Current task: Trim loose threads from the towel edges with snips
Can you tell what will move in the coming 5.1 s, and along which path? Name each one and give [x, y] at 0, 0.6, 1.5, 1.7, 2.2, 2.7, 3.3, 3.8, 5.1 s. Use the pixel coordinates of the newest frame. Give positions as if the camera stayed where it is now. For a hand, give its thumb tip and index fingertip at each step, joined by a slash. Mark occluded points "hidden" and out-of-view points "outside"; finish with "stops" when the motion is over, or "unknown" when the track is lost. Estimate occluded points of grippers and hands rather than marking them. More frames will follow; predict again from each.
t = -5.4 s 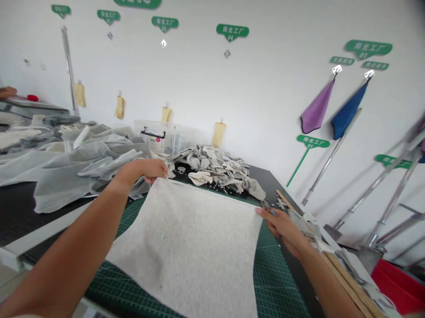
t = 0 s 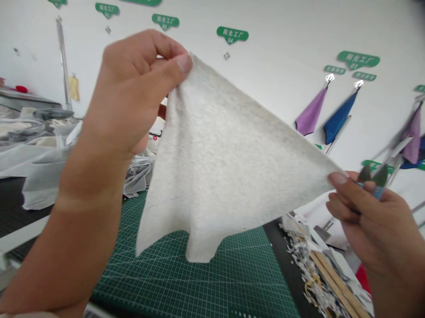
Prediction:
off-white towel: [222, 163] [183, 231] [211, 245] [210, 240] [202, 192] [214, 163] [185, 183] [193, 206] hidden
blue-handled thread snips: [372, 181] [274, 185] [249, 184] [249, 196] [239, 213] [305, 178] [339, 160] [235, 182] [265, 201]
left hand: [192, 63]/[194, 68] [188, 145]/[186, 149] [240, 180]/[235, 184] [237, 167]/[234, 172] [218, 107]/[217, 113] [185, 84]/[181, 90] [180, 92]/[180, 95] [239, 125]/[235, 130] unknown
right hand: [331, 178]/[348, 191] [259, 185]/[266, 194] [239, 186]/[239, 189] [236, 194]/[240, 203] [231, 212]/[236, 221] [289, 178]/[294, 185] [318, 162]/[309, 164] [224, 186]/[222, 181] [256, 202]/[254, 202]

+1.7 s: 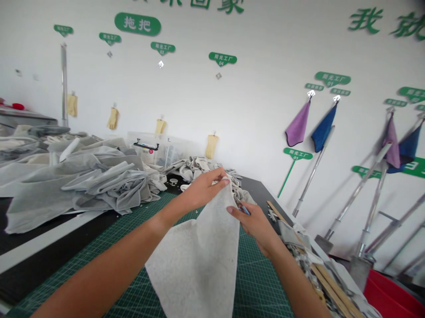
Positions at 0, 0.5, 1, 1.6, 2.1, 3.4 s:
off-white towel: [203, 256] [194, 207] [206, 178] [179, 198] [184, 222] hidden
blue-handled thread snips: [242, 208] [235, 226] [294, 188] [319, 171] [227, 195] [260, 212]
left hand: [229, 180]/[227, 184] [208, 127]/[208, 131] [178, 107]/[174, 112] [174, 114]/[174, 116] [226, 143]/[224, 147] unknown
right hand: [230, 207]/[234, 216] [227, 226]/[232, 234] [279, 188]/[285, 195] [301, 173]/[295, 174] [216, 199]/[215, 194] [251, 214]/[249, 214]

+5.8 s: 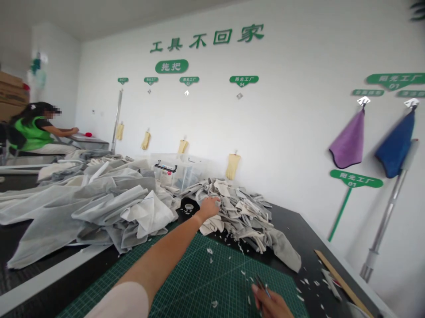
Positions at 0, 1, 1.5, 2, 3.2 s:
long grey towel: hidden hidden [235, 181] outside outside
blue-handled thread snips: [262, 288] [270, 288] [274, 289] outside outside

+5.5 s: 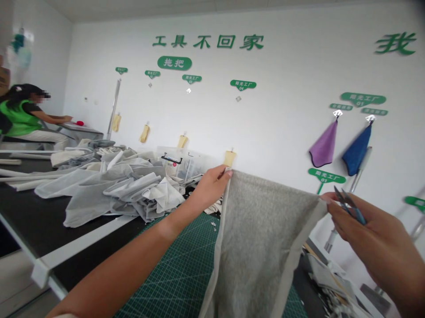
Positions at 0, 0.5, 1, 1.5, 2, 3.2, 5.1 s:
long grey towel: [259, 247] [281, 195] [279, 257] [223, 286] [213, 306] outside outside
blue-handled thread snips: [349, 207] [363, 201] [376, 196] [257, 241] [257, 246] [219, 230] [220, 229]
left hand: [233, 172]/[231, 182] [247, 140]/[248, 140] [221, 186]/[229, 177] [202, 222]/[207, 216] [200, 227]/[200, 226] [210, 224]/[209, 226] [211, 224]/[212, 227]

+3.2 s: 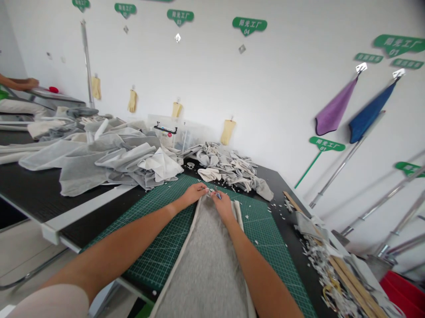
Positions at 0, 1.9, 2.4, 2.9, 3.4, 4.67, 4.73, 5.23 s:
long grey towel: [207, 262] [207, 261] [207, 258] [207, 257] [206, 259] [207, 260] [208, 259] [208, 254]
blue-handled thread snips: [218, 194] [218, 194] [219, 193] [214, 192] [213, 192] [218, 191] [219, 190] [235, 201]
left hand: [209, 190]/[208, 191] [210, 190]/[210, 192] [211, 192]/[211, 193] [210, 188]/[210, 190] [210, 189]/[211, 191] [211, 191]/[211, 192] [210, 190]/[210, 191] [191, 186]/[193, 185]
right hand: [213, 193]/[212, 196] [212, 193]/[212, 196] [214, 193]/[213, 194] [216, 191]/[212, 195] [213, 192]/[212, 197] [220, 190]/[216, 195] [223, 189]/[217, 194] [230, 203]/[235, 203]

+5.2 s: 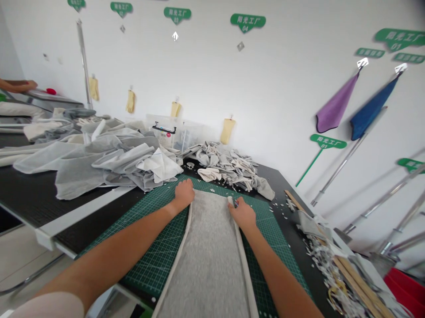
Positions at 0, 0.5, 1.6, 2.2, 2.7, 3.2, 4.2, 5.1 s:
blue-handled thread snips: [236, 201] [240, 200] [244, 199] [245, 198] [246, 198] [247, 199] hidden [235, 197]
left hand: [191, 187]/[193, 185] [229, 200]/[233, 193] [236, 199]/[231, 204] [237, 199]/[233, 205] [239, 200]/[236, 203] [239, 199]/[238, 203] [233, 194]/[233, 196] [234, 196]/[233, 199]
right hand: [230, 203]/[236, 204] [236, 201]/[242, 208] [238, 198]/[240, 203] stops

